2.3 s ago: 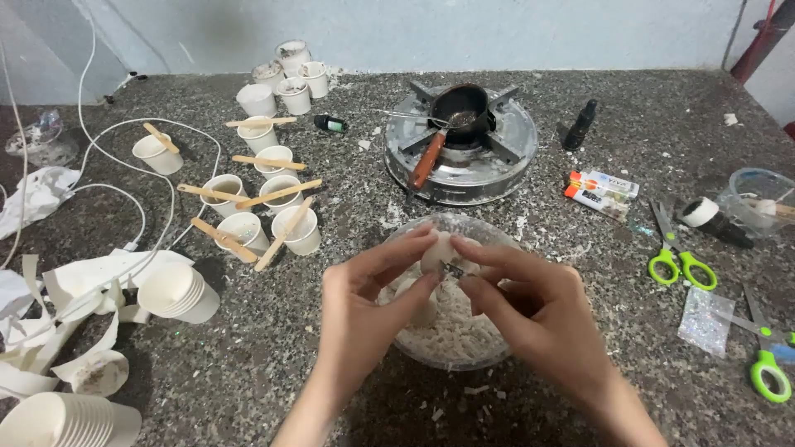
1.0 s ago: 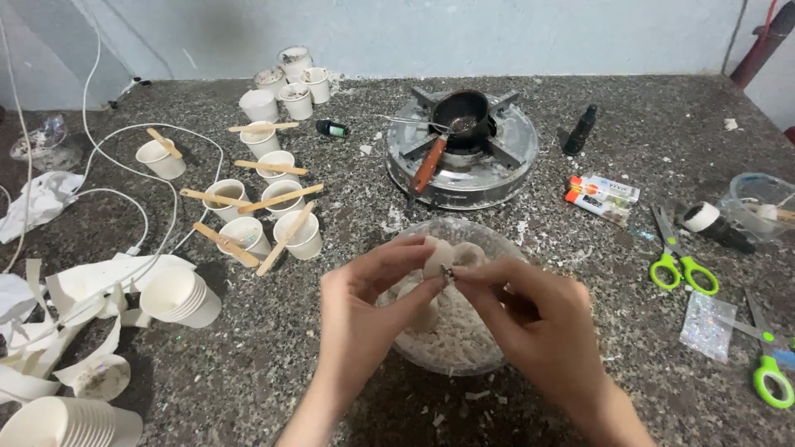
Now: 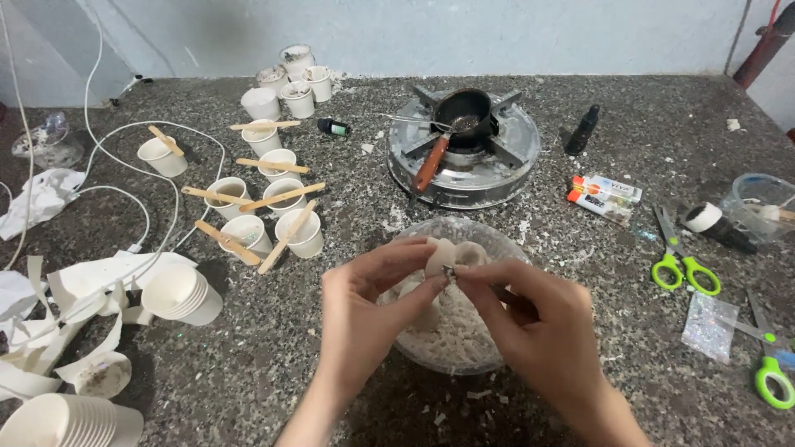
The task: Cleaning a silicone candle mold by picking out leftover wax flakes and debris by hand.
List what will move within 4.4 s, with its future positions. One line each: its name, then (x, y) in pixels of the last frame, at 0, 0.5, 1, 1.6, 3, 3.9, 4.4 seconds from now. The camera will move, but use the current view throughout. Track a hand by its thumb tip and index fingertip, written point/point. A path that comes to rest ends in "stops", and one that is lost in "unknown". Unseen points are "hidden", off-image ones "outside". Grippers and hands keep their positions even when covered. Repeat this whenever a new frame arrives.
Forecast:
small metal scraping blade: (451, 271) (457, 268) (451, 275) (454, 271) (452, 277) (472, 255) (451, 276)
right hand: (463, 286)/(460, 283) (467, 286)/(461, 278) (464, 290)/(459, 287) (466, 287)/(461, 282) (465, 291)/(462, 288) (484, 274)/(482, 271) (462, 290)/(457, 288)

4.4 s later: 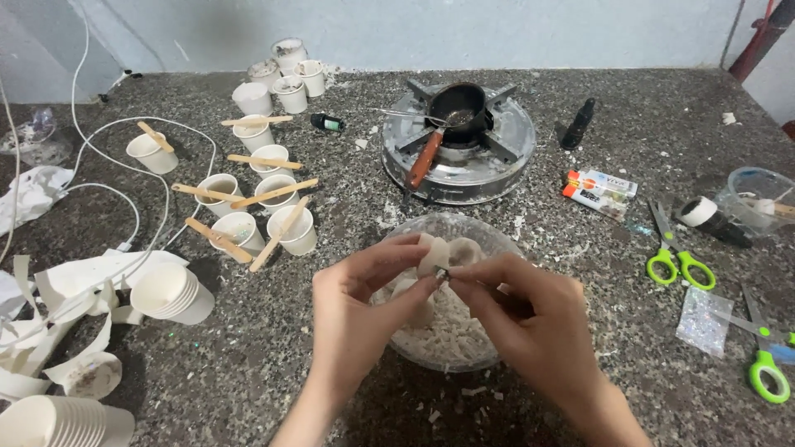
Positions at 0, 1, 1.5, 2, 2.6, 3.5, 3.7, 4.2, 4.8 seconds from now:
small metal scraping blade: (445, 273) (468, 250) (440, 275) (441, 272) (448, 263) (448, 266) stops
right hand: (456, 287)/(451, 285) (479, 267)/(480, 262) (452, 290)/(449, 287) (454, 287)/(452, 281) (459, 284)/(457, 275) (460, 287)/(456, 280) (456, 286)/(450, 282) (455, 287)/(452, 291) (456, 287)/(454, 282)

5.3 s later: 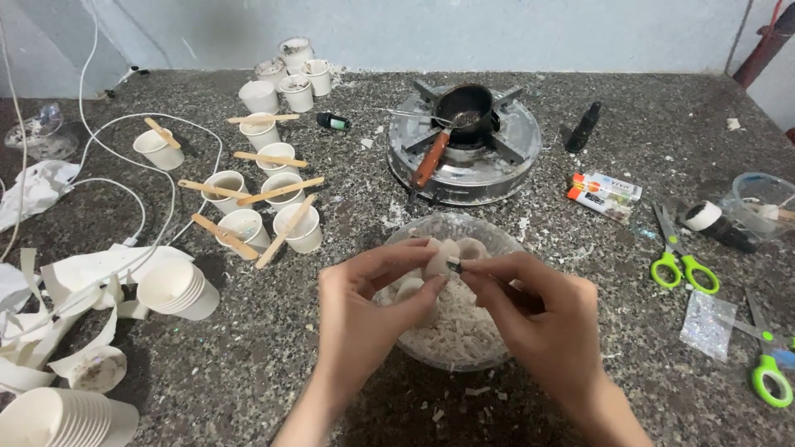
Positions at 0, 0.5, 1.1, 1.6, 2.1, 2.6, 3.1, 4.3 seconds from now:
small round white wax piece: (442, 258) (443, 261) (442, 263) (432, 254) (434, 254) (438, 256) (441, 258) (425, 248)
left hand: (444, 286)/(441, 256) (445, 287)/(442, 251) (443, 290)/(443, 253) (438, 276)/(431, 244) (436, 276)/(432, 252) (438, 279)/(434, 251) (439, 286)/(437, 249) (428, 259)/(426, 232)

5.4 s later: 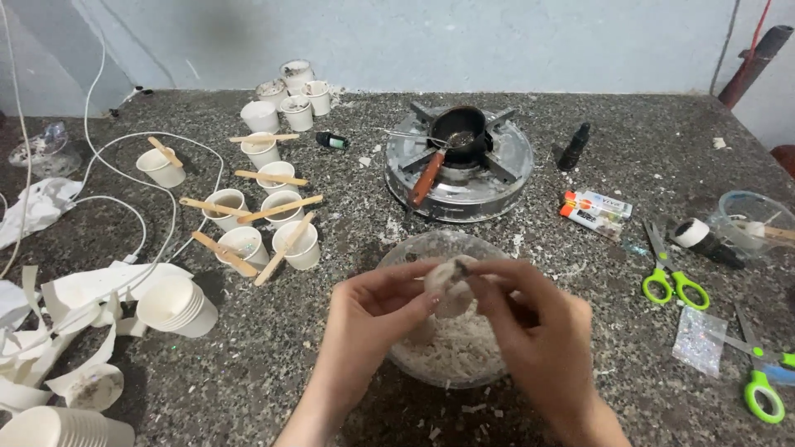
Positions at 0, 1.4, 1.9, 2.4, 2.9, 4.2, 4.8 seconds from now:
small metal scraping blade: (461, 268) (471, 266) (451, 278) (452, 280) (435, 294) (453, 276) (439, 289)
right hand: (472, 285)/(468, 273) (482, 284)/(478, 276) (462, 295)/(458, 286) (467, 293)/(461, 285) (445, 312)/(439, 301) (464, 293)/(463, 280) (452, 309)/(447, 291)

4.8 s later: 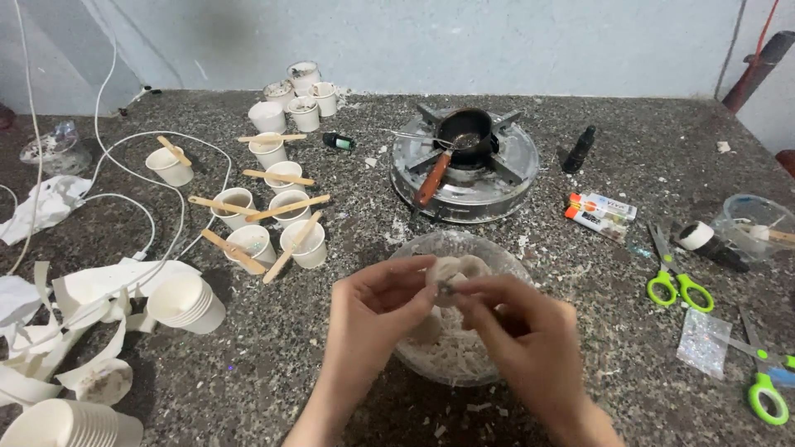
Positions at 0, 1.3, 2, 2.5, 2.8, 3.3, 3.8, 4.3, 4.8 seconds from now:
small round white wax piece: (445, 279) (438, 281) (444, 284) (443, 283) (445, 284) (443, 282) (445, 282) (436, 267) (420, 264)
small metal scraping blade: (446, 288) (456, 286) (462, 285) (460, 287) (463, 282) (461, 288) (463, 288) (473, 275) (468, 256)
left hand: (437, 292)/(437, 261) (450, 299)/(427, 283) (447, 306)/(423, 303) (447, 303)/(421, 293) (443, 305)/(422, 300) (444, 306)/(419, 294) (447, 308)/(420, 301) (435, 296)/(409, 272) (408, 262)/(419, 237)
right hand: (458, 308)/(454, 290) (463, 302)/(462, 254) (472, 300)/(457, 272) (468, 304)/(452, 271) (471, 299)/(457, 279) (466, 304)/(452, 268) (467, 306)/(452, 266) (472, 296)/(462, 259) (476, 274)/(460, 264)

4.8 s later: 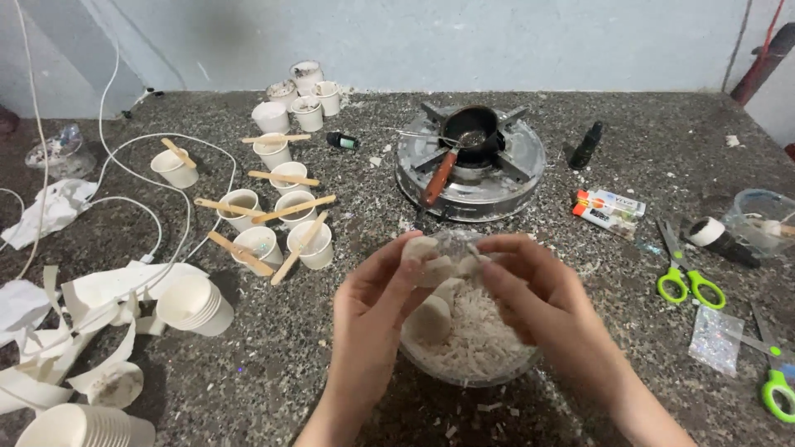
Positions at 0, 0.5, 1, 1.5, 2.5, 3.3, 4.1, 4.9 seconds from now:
small round white wax piece: (426, 262) (460, 286) (460, 285) (459, 284) (463, 286) (462, 286) (456, 282) (463, 287)
small metal scraping blade: (475, 253) (483, 286) (483, 288) (483, 291) (484, 287) (484, 287) hidden (483, 288)
left hand: (415, 261)/(425, 235) (447, 284)/(457, 259) (453, 292)/(458, 262) (450, 289)/(461, 266) (454, 297)/(459, 262) (453, 296)/(458, 265) (452, 295)/(456, 265) (459, 298)/(461, 267)
right hand: (483, 271)/(466, 262) (493, 298)/(466, 260) (492, 303)/(470, 273) (491, 307)/(466, 271) (494, 304)/(472, 274) (494, 305)/(474, 273) (492, 311)/(466, 273) (495, 304)/(475, 276)

